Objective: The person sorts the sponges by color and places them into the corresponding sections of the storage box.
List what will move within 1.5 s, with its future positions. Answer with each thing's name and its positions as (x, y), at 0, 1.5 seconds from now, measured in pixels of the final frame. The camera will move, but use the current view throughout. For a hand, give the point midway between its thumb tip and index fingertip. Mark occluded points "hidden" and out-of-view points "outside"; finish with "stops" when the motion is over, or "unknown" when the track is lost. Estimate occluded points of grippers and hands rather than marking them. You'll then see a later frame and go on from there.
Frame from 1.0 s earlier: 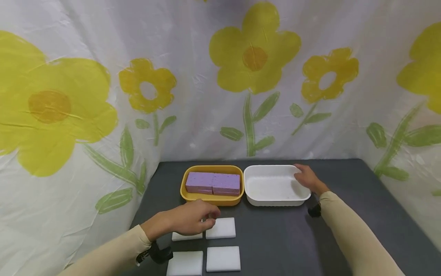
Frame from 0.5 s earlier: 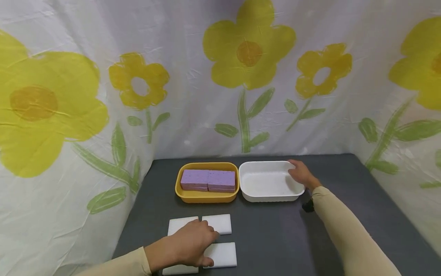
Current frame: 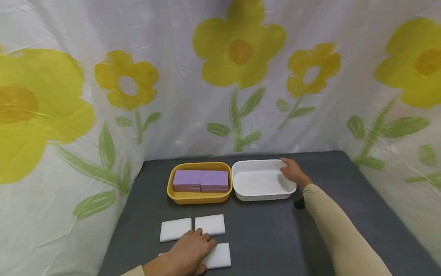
white sponge: (217, 256) (240, 195)
left hand: (206, 257) (230, 194)

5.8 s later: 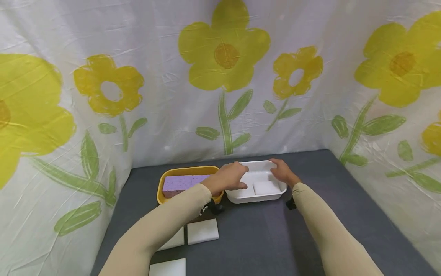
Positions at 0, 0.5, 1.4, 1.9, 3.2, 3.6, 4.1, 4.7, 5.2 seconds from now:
white sponge: (203, 232) (203, 232) (203, 232) (203, 232) (206, 229) (212, 220) (220, 201) (237, 174) (255, 173)
left hand: (243, 180) (225, 192) (198, 224) (198, 232) (201, 229) (207, 220) (214, 199) (227, 174) (245, 172)

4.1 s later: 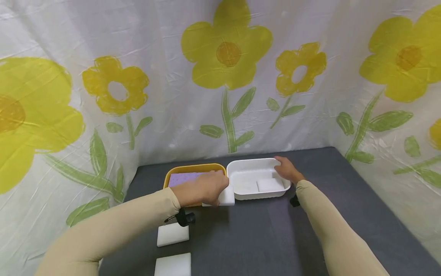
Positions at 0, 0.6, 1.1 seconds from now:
white sponge: (222, 196) (238, 170) (255, 170)
left hand: (217, 196) (230, 171) (248, 169)

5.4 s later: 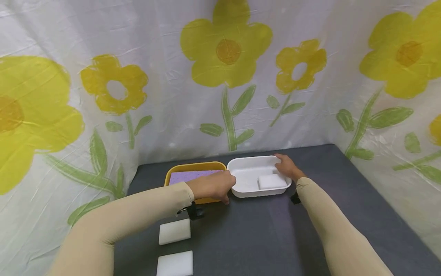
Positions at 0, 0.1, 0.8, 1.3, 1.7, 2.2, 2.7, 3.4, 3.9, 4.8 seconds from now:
white sponge: (175, 232) (175, 232) (175, 232) (175, 232) (175, 232) (176, 233) (176, 231) (196, 208) (219, 194) (250, 178)
left hand: (225, 196) (222, 198) (191, 213) (177, 223) (174, 229) (176, 233) (176, 230) (196, 207) (218, 192) (245, 178)

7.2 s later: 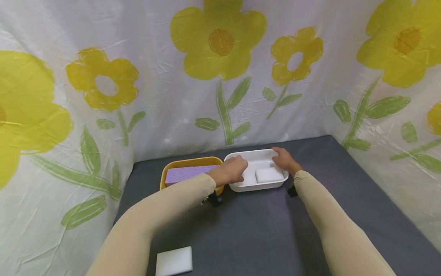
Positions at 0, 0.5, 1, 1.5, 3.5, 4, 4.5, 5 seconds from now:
white sponge: (174, 261) (174, 261) (174, 261) (174, 261) (185, 250) (203, 217) (215, 198) (226, 186)
left hand: (239, 175) (232, 179) (222, 195) (203, 222) (182, 249) (201, 218) (215, 197) (224, 185)

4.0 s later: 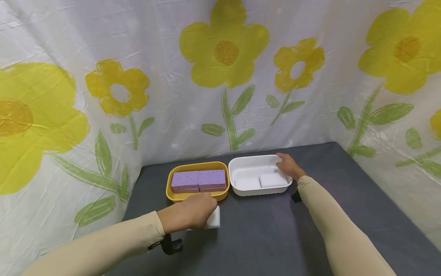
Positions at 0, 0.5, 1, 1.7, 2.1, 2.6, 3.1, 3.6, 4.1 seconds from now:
white sponge: (207, 219) (219, 200) (230, 189) (246, 177) (252, 177) (251, 181) stops
left hand: (205, 219) (219, 200) (228, 188) (243, 178) (247, 178) (244, 181) (246, 182) (244, 181) (243, 180)

